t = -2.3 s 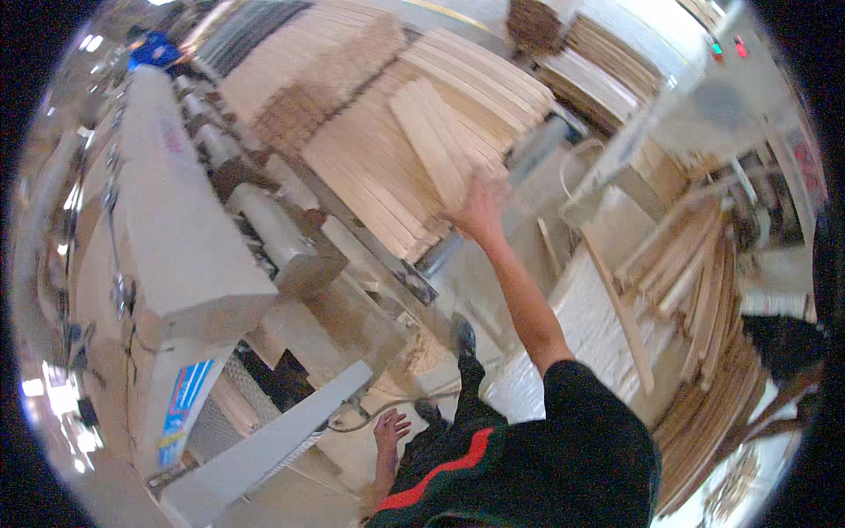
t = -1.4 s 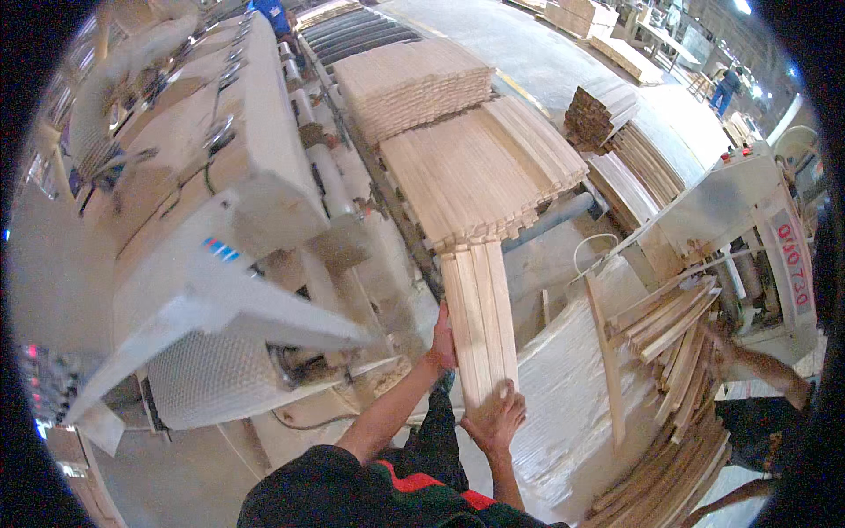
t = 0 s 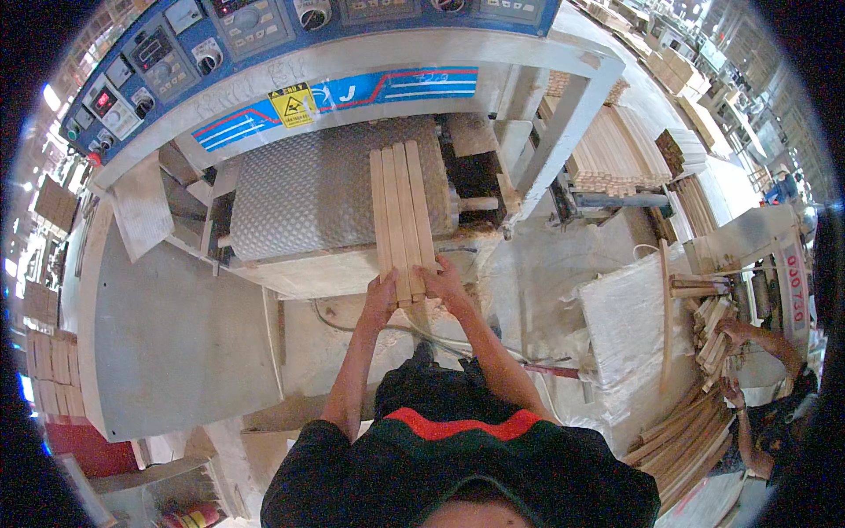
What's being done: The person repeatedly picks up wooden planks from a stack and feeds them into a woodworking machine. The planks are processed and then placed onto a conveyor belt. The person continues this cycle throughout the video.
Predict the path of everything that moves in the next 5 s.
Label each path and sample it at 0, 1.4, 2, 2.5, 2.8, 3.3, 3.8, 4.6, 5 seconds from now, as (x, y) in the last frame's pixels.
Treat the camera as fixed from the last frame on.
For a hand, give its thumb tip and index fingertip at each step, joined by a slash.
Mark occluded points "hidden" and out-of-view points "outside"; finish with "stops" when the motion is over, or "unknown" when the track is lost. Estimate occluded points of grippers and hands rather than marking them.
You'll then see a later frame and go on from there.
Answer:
bundle of light wooden planks: (401, 222) (400, 183) (386, 181) (381, 165) stops
left hand: (395, 272)/(400, 271) (387, 239)/(386, 234) (374, 232)/(380, 229) (390, 266)/(398, 272) (424, 271)/(427, 277) (428, 273)/(428, 285) (444, 285)/(436, 293) (447, 295)/(435, 300) (439, 296)/(427, 301)
right hand: (416, 269)/(427, 256) (408, 240)/(411, 233) (399, 231)/(399, 233) (433, 271)/(437, 277) (525, 255)/(525, 261) (634, 192)/(650, 195) (641, 175)/(662, 177) (634, 171)/(655, 171) (619, 182)/(643, 179)

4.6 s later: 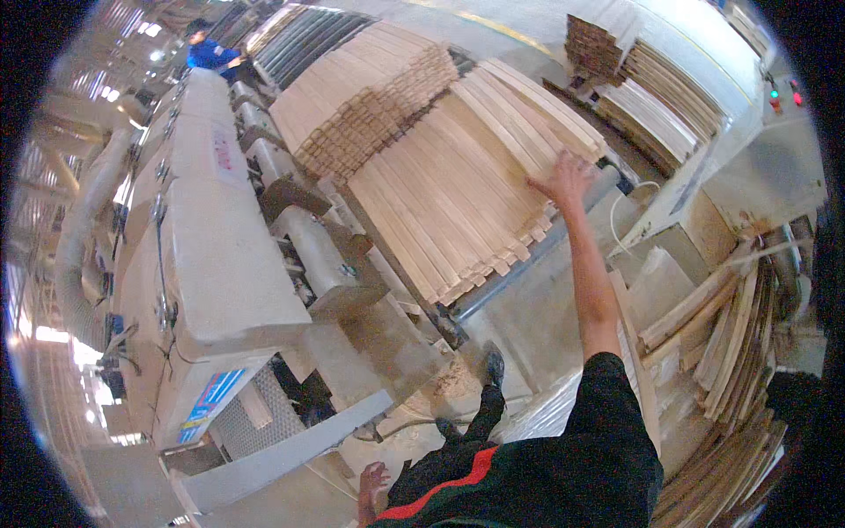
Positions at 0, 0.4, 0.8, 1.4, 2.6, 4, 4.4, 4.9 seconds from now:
bundle of light wooden planks: (512, 129) (505, 170) (509, 197) (466, 465) (270, 446) (268, 417) (258, 413) (258, 413)
left hand: (379, 464)/(379, 463) (377, 463)/(376, 461) (424, 432)/(422, 423) (439, 413)/(485, 423) (303, 474)/(316, 457) (285, 444)/(300, 432) (328, 455)/(338, 458) (375, 443)/(385, 442)
right hand: (532, 180)/(568, 150) (508, 236)/(548, 197) (505, 270)/(547, 226) (470, 501)/(504, 485) (301, 477)/(302, 458) (300, 441)/(298, 428) (369, 450)/(377, 446) (519, 287)/(531, 278)

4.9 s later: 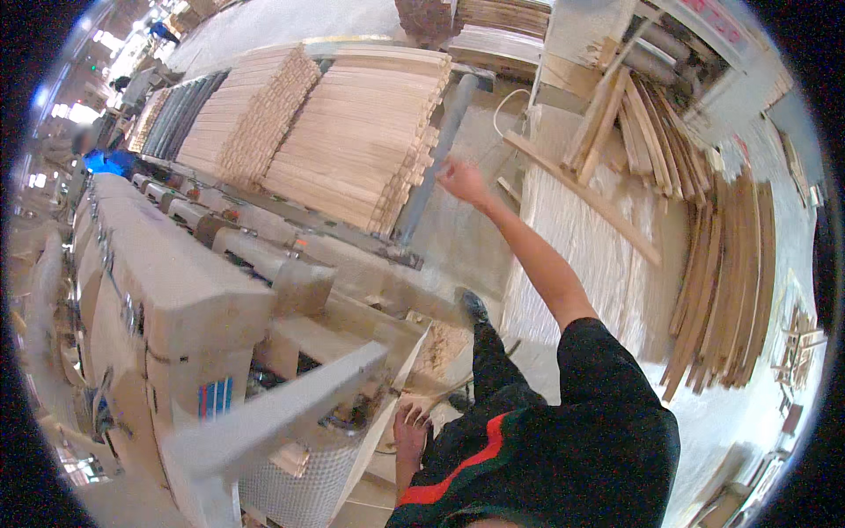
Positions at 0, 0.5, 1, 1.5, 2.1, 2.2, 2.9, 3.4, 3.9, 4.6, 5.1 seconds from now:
bundle of light wooden planks: hidden (324, 205) (328, 198) (332, 193) (358, 175) (360, 175) (382, 185) (474, 294) (409, 457) (324, 461) (297, 451)
left hand: (401, 409)/(410, 405) (419, 334)/(421, 338) (384, 211)/(347, 218) (388, 220)/(349, 225) (420, 211)/(377, 212) (413, 212)/(377, 214) (386, 237)/(413, 219) (413, 321)/(429, 283) (361, 478)/(364, 452) (374, 497)/(378, 473) (347, 483)/(341, 464)
right hand: (439, 176)/(445, 168) (432, 65)/(443, 50) (410, 127)/(419, 104) (396, 192)/(404, 165) (407, 194)/(416, 167) (406, 195)/(415, 164) (421, 249)/(437, 193) (511, 357)/(516, 305) (489, 474)/(477, 449) (378, 499)/(363, 472) (347, 493)/(333, 466)

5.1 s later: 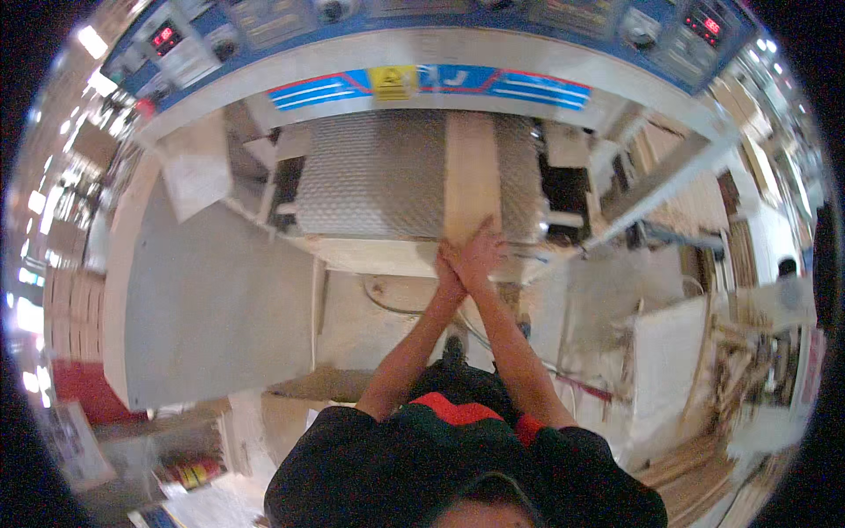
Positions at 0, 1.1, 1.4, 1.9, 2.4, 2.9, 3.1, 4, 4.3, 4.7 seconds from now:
bundle of light wooden planks: (471, 178) (477, 171) (481, 140) (481, 140) (481, 140) (481, 140) (481, 140) (481, 140) (481, 140) hidden
bundle of light wooden planks: hidden hidden hidden (669, 173) (670, 175) (662, 180) (666, 182) (634, 310) (538, 282) (490, 208)
left hand: (448, 241)/(472, 230) (443, 220)/(474, 219) (472, 252)/(488, 261) (511, 277)/(511, 285) (517, 284)/(509, 291) (538, 289)/(531, 296) (551, 291)/(544, 297) (636, 279)/(655, 298) (523, 256)/(550, 260) (455, 257)/(493, 259)
right hand: (450, 243)/(502, 218) (485, 242)/(510, 230) (580, 283)/(587, 287) (663, 213)/(690, 227) (658, 207)/(683, 217) (651, 217)/(675, 211) (653, 219)/(680, 212) (610, 390)/(651, 371) (563, 382)/(602, 342) (480, 278)/(527, 251)

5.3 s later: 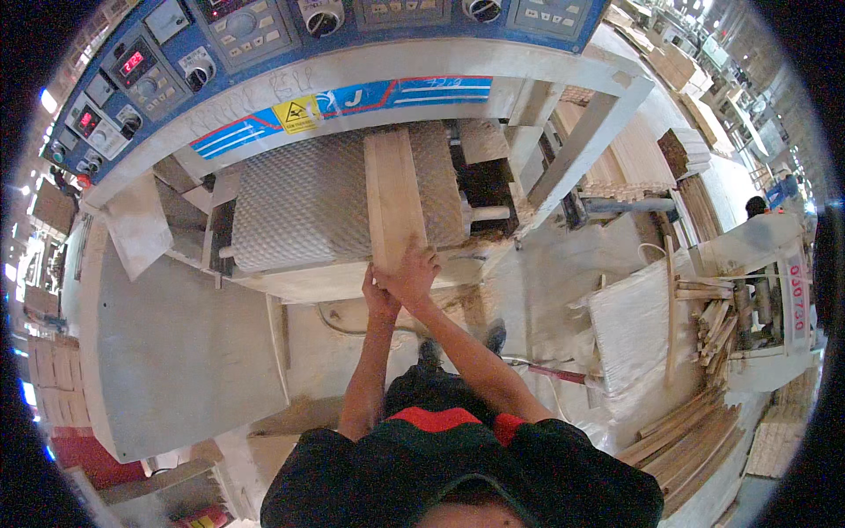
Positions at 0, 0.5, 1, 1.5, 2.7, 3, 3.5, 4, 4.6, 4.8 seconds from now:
bundle of light wooden planks: (393, 201) (387, 196) (375, 180) stops
bundle of light wooden planks: hidden hidden hidden hidden (611, 162) (613, 167) (607, 258) (489, 278) (401, 221) (396, 214)
left hand: (371, 264)/(389, 253) (361, 253)/(380, 241) (383, 262)/(412, 254) (480, 285)/(484, 293) (521, 276)/(511, 278) (550, 248)/(546, 256) (591, 225)/(606, 235) (469, 248)/(512, 252) (367, 286)/(407, 278) (373, 290)/(405, 275)
right hand: (379, 269)/(420, 235) (375, 254)/(411, 224) (427, 272)/(443, 253) (577, 235)/(593, 231) (598, 192)/(626, 186) (596, 202)/(623, 193) (572, 327)/(609, 307) (509, 372)/(537, 327) (389, 295)/(433, 261) (386, 288)/(427, 252)

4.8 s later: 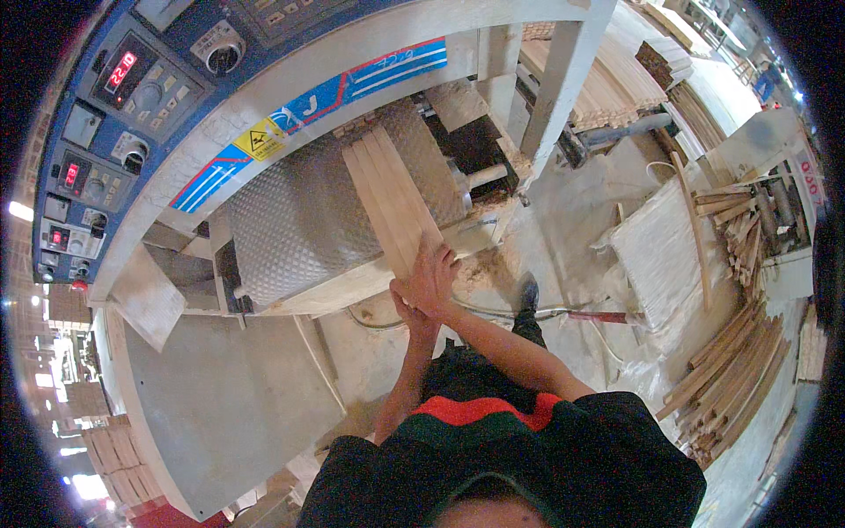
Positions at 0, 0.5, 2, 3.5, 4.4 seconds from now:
bundle of light wooden planks: (392, 205) (387, 189) (358, 170) (358, 170) hidden
bundle of light wooden planks: hidden hidden hidden (611, 69) (621, 124)
left hand: (391, 286)/(419, 263) (382, 273)/(400, 248) (432, 265)/(447, 268) (507, 252)/(507, 259) (584, 133)/(594, 146)
right hand: (402, 283)/(433, 235) (393, 263)/(426, 212) (548, 227)/(549, 226) (616, 103)/(640, 96) (609, 161)/(636, 147)

